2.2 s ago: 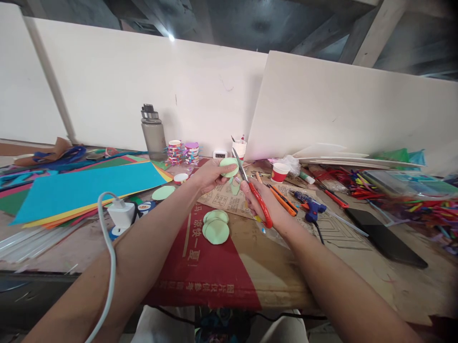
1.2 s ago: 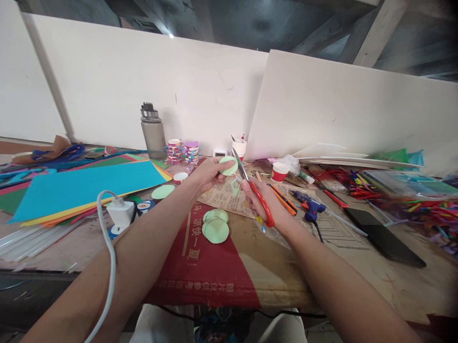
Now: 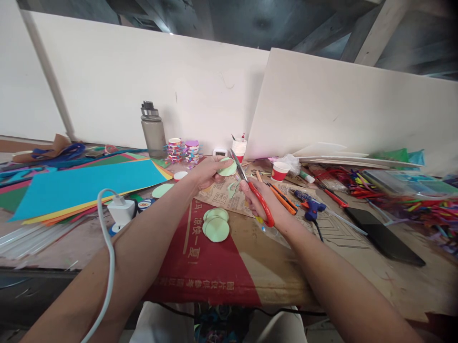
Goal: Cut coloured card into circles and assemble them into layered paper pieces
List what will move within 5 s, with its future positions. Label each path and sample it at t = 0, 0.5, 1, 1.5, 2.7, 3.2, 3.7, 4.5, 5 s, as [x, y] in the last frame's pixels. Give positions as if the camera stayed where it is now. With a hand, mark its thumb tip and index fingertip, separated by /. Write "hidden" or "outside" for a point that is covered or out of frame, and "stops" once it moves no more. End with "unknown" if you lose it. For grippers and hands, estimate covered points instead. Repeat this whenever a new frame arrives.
red and yellow scissors: hidden [253, 192] [259, 187] [263, 185] [266, 184] [261, 183] [251, 180] stops
green and blue card circle: [228, 167] [224, 169] [231, 173] [231, 174] [223, 169] [218, 175] stops
left hand: [239, 161]/[233, 170] [235, 167]/[228, 171] [237, 177]/[234, 175] [235, 167]/[236, 170] [225, 169]/[222, 167] [221, 176]/[217, 170] [219, 175]/[214, 169] [215, 175]/[215, 169] [216, 172]/[214, 171]

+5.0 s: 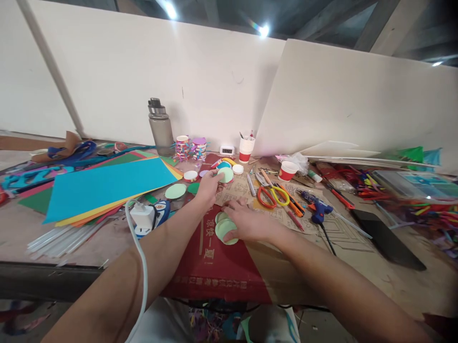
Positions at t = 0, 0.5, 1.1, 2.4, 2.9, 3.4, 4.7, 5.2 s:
green and blue card circle: [225, 175] [230, 178] [247, 183] hidden hidden hidden hidden hidden
stack of green and blue card circles: [226, 229] [234, 203] [247, 187] [243, 185] stops
left hand: [226, 173]/[223, 172] [229, 177]/[228, 174] [252, 188]/[251, 182] [241, 184]/[243, 180] [242, 184]/[243, 182] [243, 185]/[240, 181] [243, 184]/[246, 182] [244, 186]/[246, 182]
right hand: [224, 242]/[222, 217] [233, 206]/[231, 197] [249, 187]/[246, 177] [239, 197]/[239, 173] [238, 197]/[237, 176] [237, 197]/[237, 173] [234, 198]/[237, 175] [237, 194]/[235, 178]

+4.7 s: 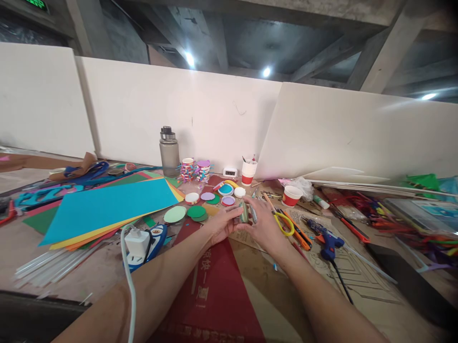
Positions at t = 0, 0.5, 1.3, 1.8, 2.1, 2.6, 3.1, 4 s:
stack of green and blue card circles: [244, 212] [244, 213] [241, 204] [245, 209] [245, 208] [240, 203] stops
left hand: [245, 210]/[248, 207] [246, 213]/[249, 208] [249, 215]/[243, 196] [254, 224]/[251, 200] [253, 221]/[250, 199] [247, 207]/[244, 196] [249, 212]/[243, 193] [233, 196]/[237, 200]
right hand: [236, 224]/[240, 199] [239, 220]/[238, 203] [247, 214]/[246, 198] [246, 209]/[246, 202] [249, 205]/[244, 204] [248, 208]/[245, 205] [247, 212]/[246, 214] [231, 239]/[238, 259]

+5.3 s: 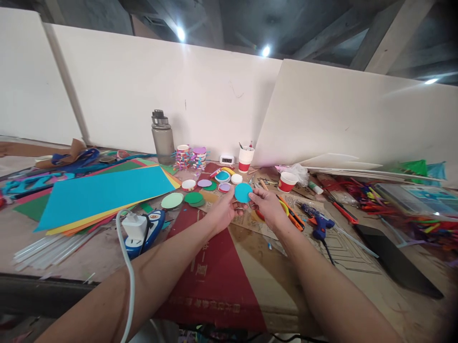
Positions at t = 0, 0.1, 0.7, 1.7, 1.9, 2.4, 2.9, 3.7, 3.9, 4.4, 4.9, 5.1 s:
green and blue card circle: [243, 192] [244, 193] [242, 198] [240, 196] [240, 194] [245, 194] [252, 188] [253, 186] [256, 184] [259, 183] [250, 189] [249, 189]
stack of green and blue card circles: [243, 194] [244, 194] [242, 200] [238, 211] stops
lilac card circle: [225, 187] [225, 187] [225, 187] hidden hidden hidden [226, 187] [243, 183] [245, 184] [239, 185] hidden hidden
left hand: [237, 182]/[246, 194] [238, 184]/[245, 193] [239, 192]/[239, 201] [232, 193]/[237, 189] [240, 195]/[241, 193] [235, 188]/[235, 194] [226, 191]/[226, 184] [245, 194]/[243, 193] [245, 194]/[242, 189] [240, 194]/[233, 186] [249, 192]/[239, 187] [249, 193]/[243, 183]
right hand: [246, 193]/[248, 197] [246, 194]/[248, 197] [238, 208]/[238, 192] [238, 202]/[239, 201] [241, 194]/[240, 205] [247, 194]/[250, 200] [254, 187]/[256, 192] [256, 185]/[259, 190] [258, 183]/[262, 188] [260, 182]/[264, 188] [252, 187]/[258, 192] [251, 188]/[257, 190]

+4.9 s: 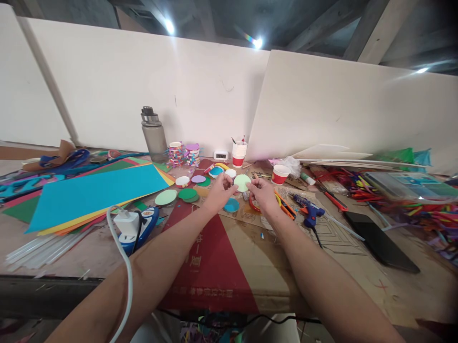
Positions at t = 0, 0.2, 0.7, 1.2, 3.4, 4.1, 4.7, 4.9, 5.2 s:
left hand: [240, 186]/[231, 182] [240, 186]/[235, 177] [242, 185]/[239, 180] [241, 184]/[239, 179] [226, 181]/[223, 179] [236, 177]/[237, 184] [245, 190]/[240, 175] [238, 181]/[234, 178] [237, 182]/[234, 178]

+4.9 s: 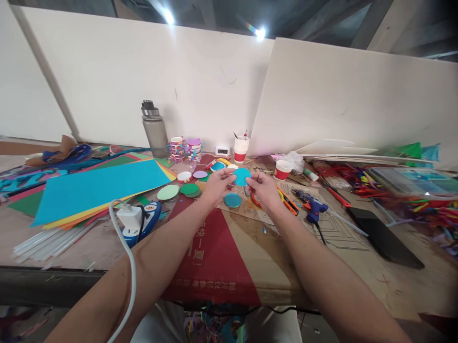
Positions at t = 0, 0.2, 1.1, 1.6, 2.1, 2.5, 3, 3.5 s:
green and blue card circle: [242, 176] [241, 177] [243, 180] [239, 187] stops
left hand: [240, 176]/[236, 173] [239, 177]/[236, 173] [241, 177]/[235, 184] [244, 182]/[239, 189] [246, 183]/[244, 186] [246, 184]/[242, 190] [242, 180]/[240, 189] [241, 181]/[238, 190]
right hand: [244, 178]/[249, 178] [238, 185]/[243, 169] [242, 177]/[246, 187] [238, 185]/[245, 194] [242, 181]/[248, 190] stops

